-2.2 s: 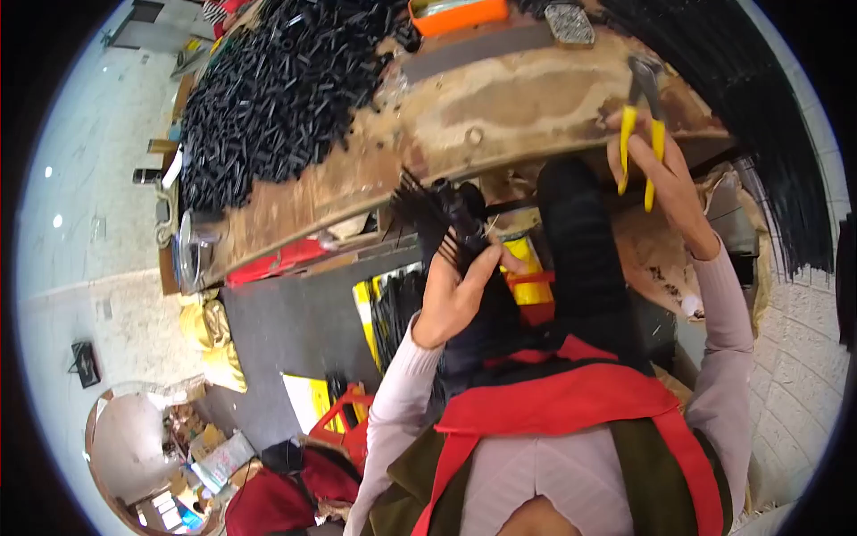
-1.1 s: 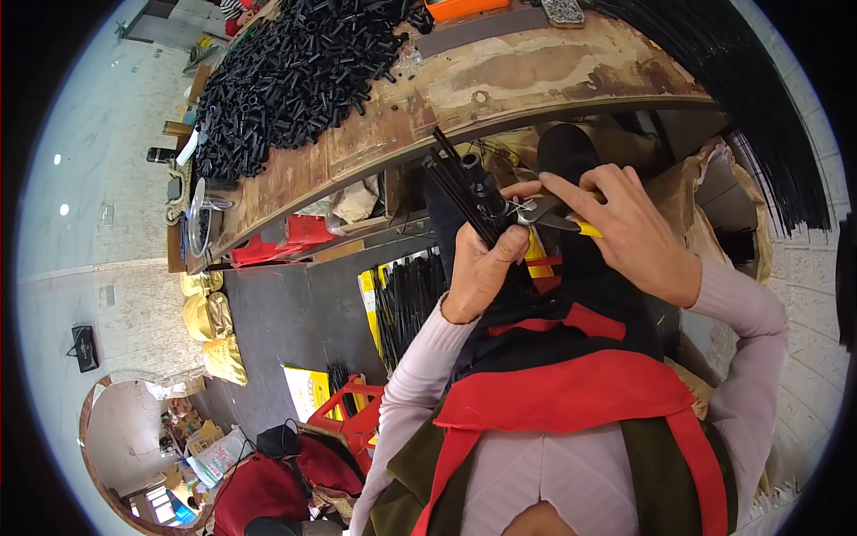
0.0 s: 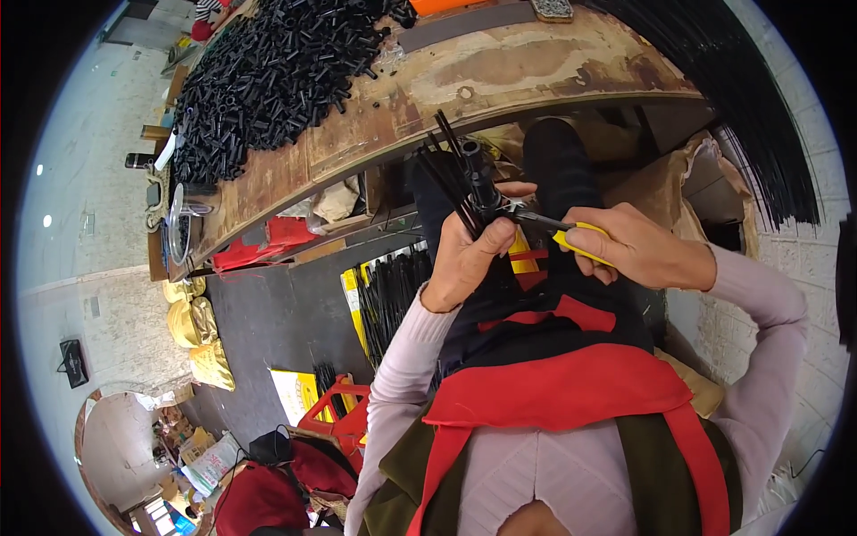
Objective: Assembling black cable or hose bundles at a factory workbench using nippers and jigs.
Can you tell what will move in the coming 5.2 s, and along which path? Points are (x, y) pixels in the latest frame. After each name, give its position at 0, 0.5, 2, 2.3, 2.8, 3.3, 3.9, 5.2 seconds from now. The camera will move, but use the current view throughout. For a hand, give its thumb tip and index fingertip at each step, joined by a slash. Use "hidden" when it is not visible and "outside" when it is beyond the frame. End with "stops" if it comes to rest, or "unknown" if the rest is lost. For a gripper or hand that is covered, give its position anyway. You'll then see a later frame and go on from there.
yellow-handled nippers: (552, 226) (560, 225) (556, 210) (563, 196) (557, 211) (562, 188) (572, 193) (547, 198)
bundle of black umbrella ribs: (482, 208) (484, 211) (484, 196) (474, 188) (482, 192) (477, 211) (508, 235) (472, 214)
left hand: (513, 222)/(523, 187) (515, 226)/(531, 199) (511, 201)/(511, 200) (504, 200)/(500, 196) (506, 203)/(507, 202) (504, 222)/(509, 219) (536, 263)/(538, 236) (505, 227)/(503, 226)
right hand: (570, 239)/(577, 255) (582, 242)/(580, 226) (569, 237)/(543, 207) (598, 206)/(559, 159) (591, 231)/(562, 185) (602, 188)/(553, 147) (580, 150)/(537, 153) (584, 195)/(543, 153)

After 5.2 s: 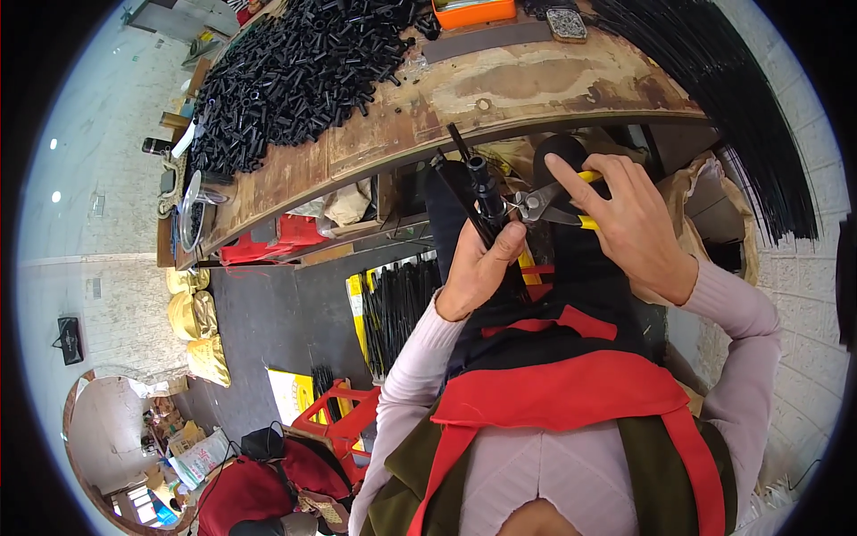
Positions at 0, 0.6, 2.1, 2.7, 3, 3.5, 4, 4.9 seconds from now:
yellow-handled nippers: (558, 202) (558, 235) (567, 253) (542, 240) (576, 255) (567, 236) (566, 204) outside
bundle of black umbrella ribs: (487, 213) (486, 223) (496, 221) (479, 218) (505, 235) (503, 221) (492, 199) (494, 167)
left hand: (518, 226)/(516, 227) (518, 233)/(511, 231) (520, 245)/(534, 203) (515, 231)/(519, 206) (540, 259)/(543, 222) (541, 239)/(529, 220) (524, 210)/(518, 170) (523, 167)/(523, 160)
right hand: (592, 202)/(557, 159) (588, 279)/(574, 222) (601, 298)/(570, 277) (560, 251)/(552, 258) (604, 301)/(574, 256) (579, 258)/(575, 248) (577, 214)/(578, 197) (570, 12)/(576, 17)

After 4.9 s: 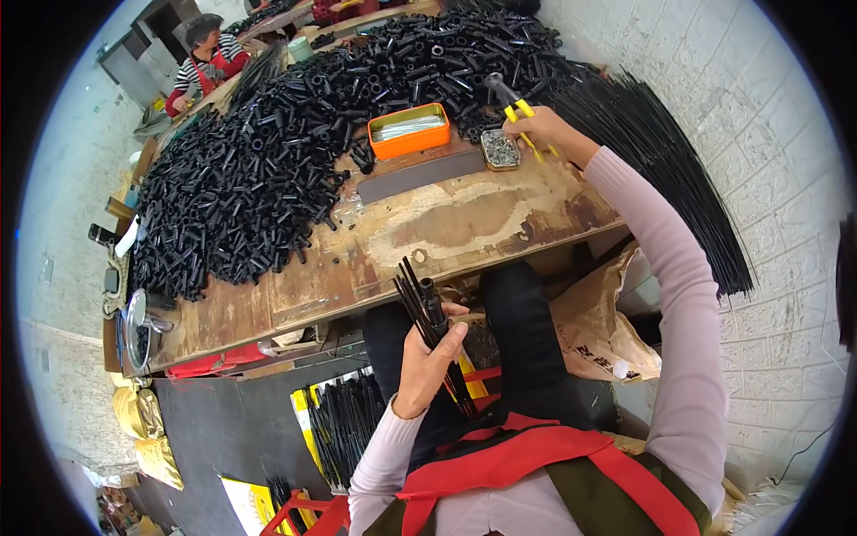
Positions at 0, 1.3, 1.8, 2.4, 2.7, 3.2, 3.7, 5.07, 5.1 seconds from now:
yellow-handled nippers: (514, 107) (537, 375) (533, 380) (523, 387) (510, 359) (518, 391) (523, 398) (534, 215) (534, 215)
bundle of black umbrella ribs: (434, 326) (463, 393) (462, 394) (456, 392) (441, 383) (452, 386) (459, 389) (382, 358) (400, 355)
left hand: (462, 325)/(460, 313) (451, 410)/(484, 357) (450, 408)/(487, 351) (443, 404)/(483, 350) (417, 388)/(472, 340) (431, 387)/(486, 372) (442, 392)/(491, 374) (219, 377)/(242, 342) (239, 371)/(265, 339)
right hand: (504, 131)/(509, 134) (498, 384)/(499, 373) (498, 384)/(499, 376) (489, 384)/(490, 376) (514, 378)/(517, 368) (528, 401)/(510, 376) (534, 401)/(522, 385) (513, 436)/(480, 422) (523, 423)/(495, 398)

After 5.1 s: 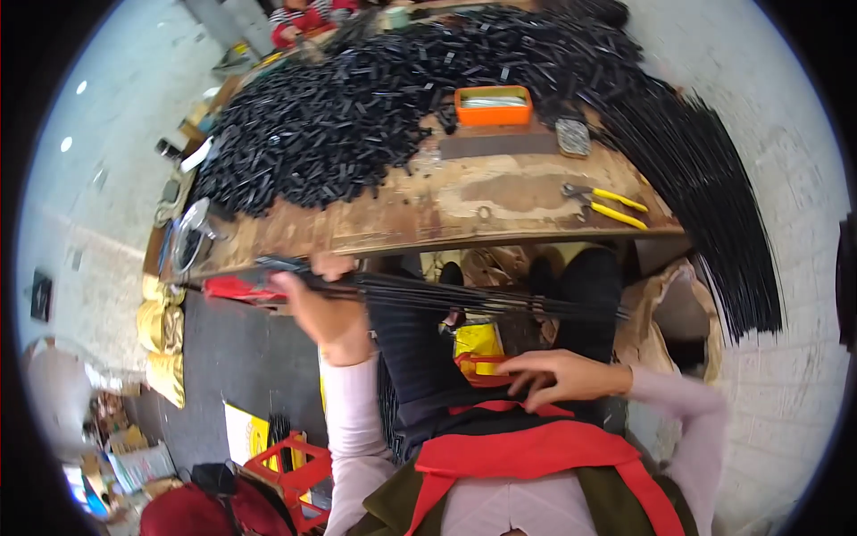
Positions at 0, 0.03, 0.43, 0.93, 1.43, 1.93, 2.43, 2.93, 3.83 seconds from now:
bundle of black umbrella ribs: (428, 295) (446, 296) (602, 306) (518, 322) (505, 335) (510, 348) (516, 298) (531, 282) (540, 328)
left hand: (268, 276)/(300, 248) (289, 275)/(323, 252) (470, 288)/(501, 284) (509, 316)/(516, 302) (515, 317)/(502, 311) (514, 335)/(504, 320) (515, 286)/(517, 277) (539, 268)/(540, 261) (557, 328)/(576, 283)
right hand: (530, 404)/(503, 382) (543, 391)/(524, 359) (700, 329)/(720, 304) (525, 320)/(528, 308) (514, 321)/(527, 306) (532, 342)/(546, 320) (567, 243)/(559, 227) (594, 141)/(593, 130) (589, 273)/(575, 263)

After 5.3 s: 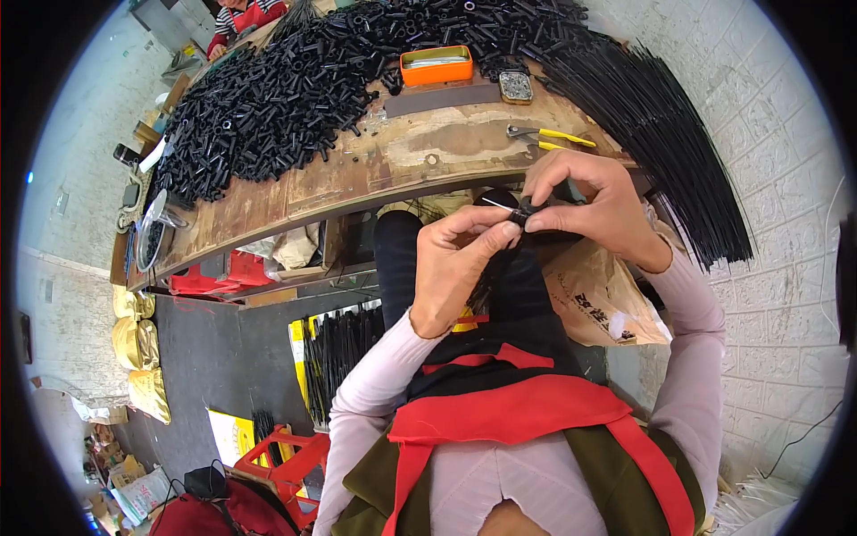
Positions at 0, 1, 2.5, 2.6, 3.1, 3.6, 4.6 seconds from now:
yellow-handled nippers: (541, 138) (541, 138) (541, 138) (541, 138) (541, 138) (561, 149) (501, 246)
bundle of black umbrella ribs: (493, 265) (463, 245) (432, 244) (432, 244) (446, 200) (458, 215) (457, 293)
black plastic notch cap: (524, 210) (445, 187) (402, 172) (399, 175) (422, 156) (438, 171) (441, 255)
left hand: (509, 233)/(512, 220) (472, 214)/(439, 181) (415, 179)/(410, 151) (419, 180)/(410, 153) (434, 159)/(437, 152) (469, 177)/(462, 168) (470, 264)/(476, 219)
right hand: (537, 228)/(544, 205) (485, 219)/(480, 189) (423, 241)/(428, 242) (422, 240)/(428, 242) (550, 164)/(552, 140) (548, 161)/(536, 165) (518, 243)/(487, 203)

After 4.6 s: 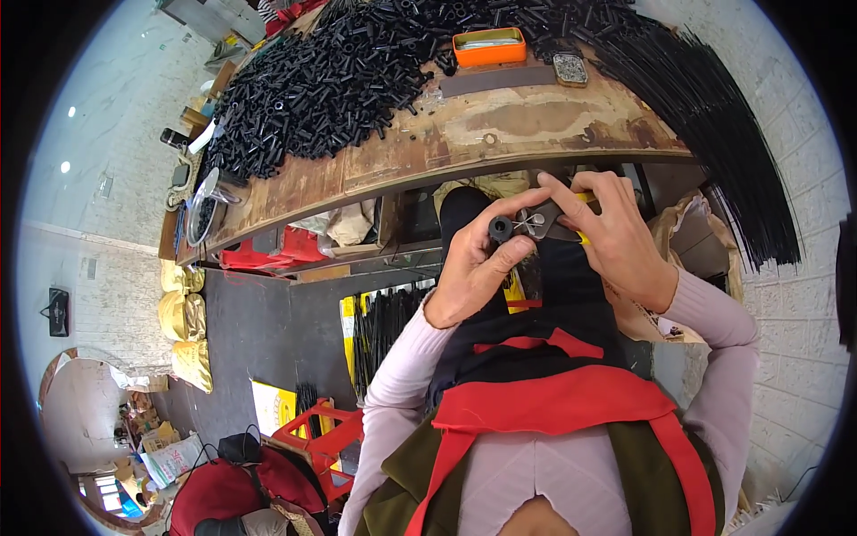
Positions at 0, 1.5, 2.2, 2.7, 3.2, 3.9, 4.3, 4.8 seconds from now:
yellow-handled nippers: (560, 224) (588, 206) (571, 233) (560, 251) (560, 235) (585, 87) (564, 66) (571, 40)
bundle of black umbrella ribs: (516, 268) (542, 235) (533, 250) (527, 258) (524, 249) (507, 194) (513, 187) (509, 226)
black plastic notch cap: (501, 229) (532, 197) (518, 213) (517, 227) (508, 211) (489, 154) (505, 152) (505, 178)
left hand: (530, 239)/(536, 195) (560, 210)/(559, 181) (546, 225)/(542, 215) (541, 241)/(537, 224) (530, 226)/(529, 215) (487, 149)/(509, 157) (509, 149)/(523, 151) (507, 177)/(526, 173)
right hand: (577, 222)/(547, 179) (609, 238)/(599, 199) (586, 250)/(575, 233) (565, 261)/(565, 252) (568, 253)/(572, 255) (594, 102)/(591, 91) (575, 77)/(574, 70) (572, 61)/(578, 62)

